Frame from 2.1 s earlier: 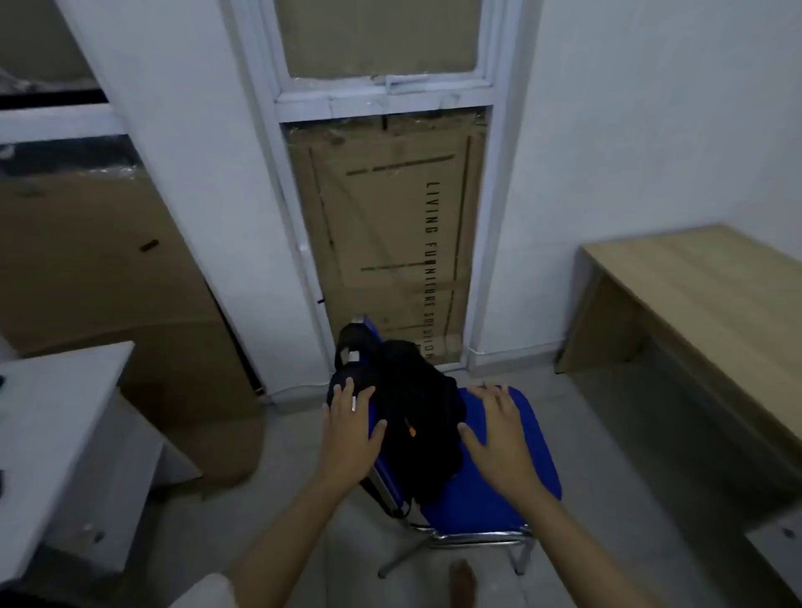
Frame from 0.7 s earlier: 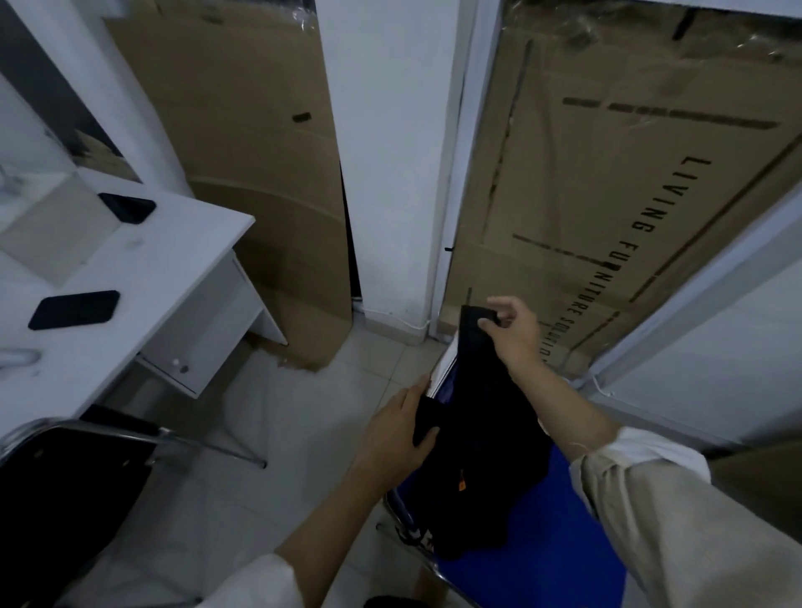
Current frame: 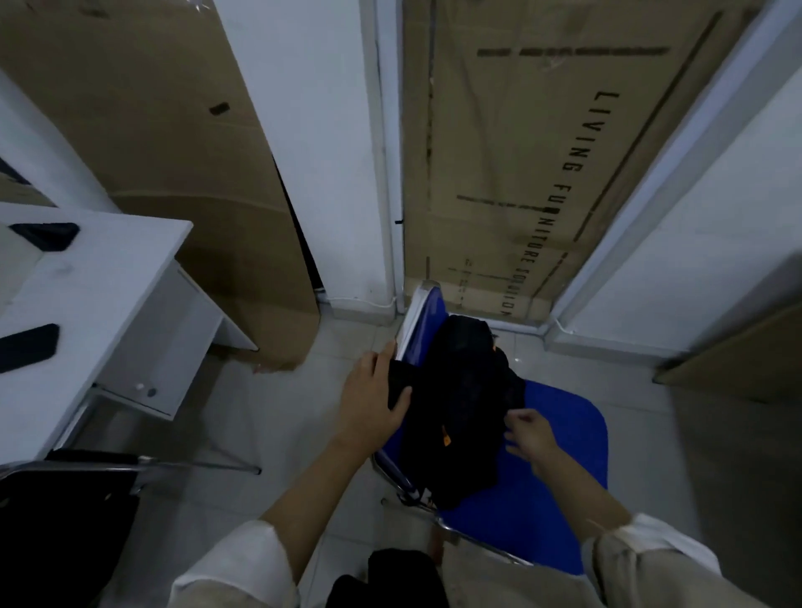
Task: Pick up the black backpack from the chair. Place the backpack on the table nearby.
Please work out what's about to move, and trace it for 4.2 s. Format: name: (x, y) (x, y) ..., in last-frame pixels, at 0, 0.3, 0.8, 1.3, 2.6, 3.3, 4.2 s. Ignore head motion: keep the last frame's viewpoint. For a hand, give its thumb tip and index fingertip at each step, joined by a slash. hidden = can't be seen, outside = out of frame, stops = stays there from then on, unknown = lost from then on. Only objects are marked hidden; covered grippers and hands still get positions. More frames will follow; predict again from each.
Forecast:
black backpack: (457, 407) (458, 421) (466, 444) (476, 437) (503, 426) outside outside
left hand: (410, 387)/(392, 342) (400, 430)/(382, 385) (438, 514)/(450, 460) (447, 469)/(436, 414) (479, 395)/(488, 380) outside outside
right hand: (510, 418)/(502, 428) (500, 452)/(499, 448) (482, 506)/(486, 503) (515, 490)/(523, 488) (537, 451)/(535, 457) outside outside

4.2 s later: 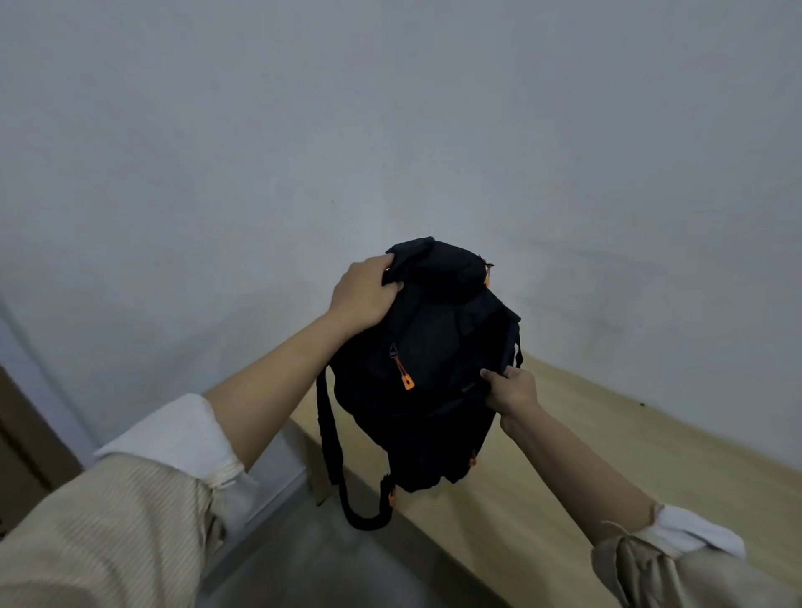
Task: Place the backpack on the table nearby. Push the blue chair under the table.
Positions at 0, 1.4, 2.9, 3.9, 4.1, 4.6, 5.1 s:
black backpack: (424, 364) (430, 323) (396, 328) stops
left hand: (397, 281)/(400, 280) (393, 281)/(404, 279) (377, 336)/(381, 312) (384, 342)/(395, 321) (403, 365)/(415, 350) (458, 450)/(473, 438) (519, 469)/(533, 454)
right hand: (483, 372)/(480, 371) (461, 314)/(456, 314) (407, 332)/(440, 318) (430, 375)/(451, 358) (446, 395)/(467, 375) (486, 458)/(512, 438) (565, 478)/(587, 456)

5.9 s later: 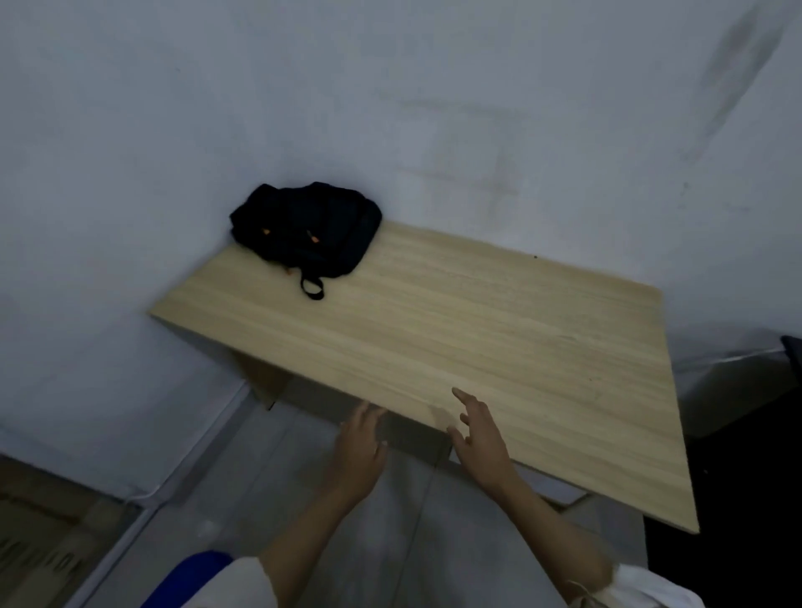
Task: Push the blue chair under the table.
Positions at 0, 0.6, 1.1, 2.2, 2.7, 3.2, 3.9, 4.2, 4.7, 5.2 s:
blue chair with chrome frame: (190, 582) (190, 582) (190, 582) (190, 582) outside outside outside outside (260, 539) (305, 448)
left hand: (379, 442)/(381, 407) outside/(251, 563) outside outside outside outside outside outside outside (209, 466)/(229, 460)
right hand: (451, 426)/(454, 390) (333, 604)/(347, 543) outside unknown

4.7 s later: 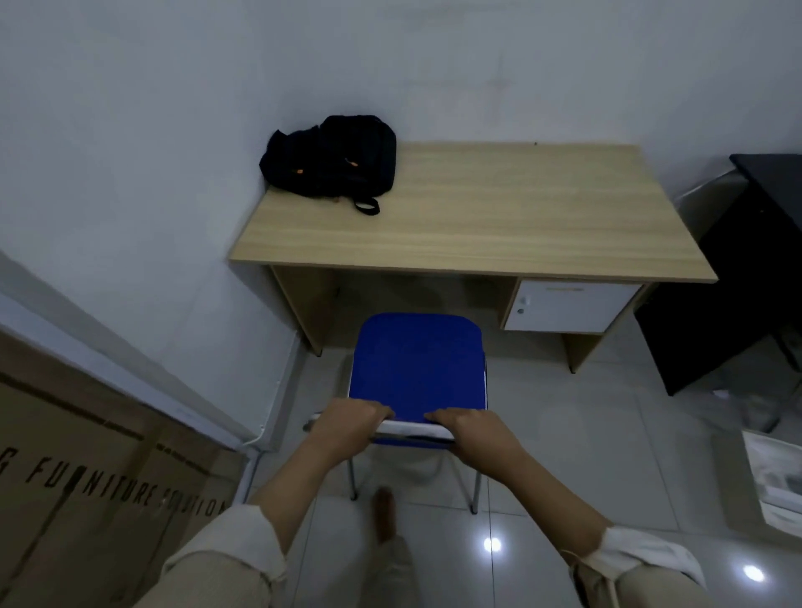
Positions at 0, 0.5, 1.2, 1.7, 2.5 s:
blue chair with chrome frame: (414, 391) (413, 336) (424, 322) (431, 319) (432, 319)
left hand: (376, 426)/(390, 411) (385, 320)/(395, 315) (398, 260)/(408, 258) (404, 260)/(413, 257) (407, 262)/(416, 255)
right hand: (439, 437)/(424, 414) (432, 328)/(432, 317) (449, 272)/(447, 259) (457, 272)/(456, 260) (460, 267)/(460, 261)

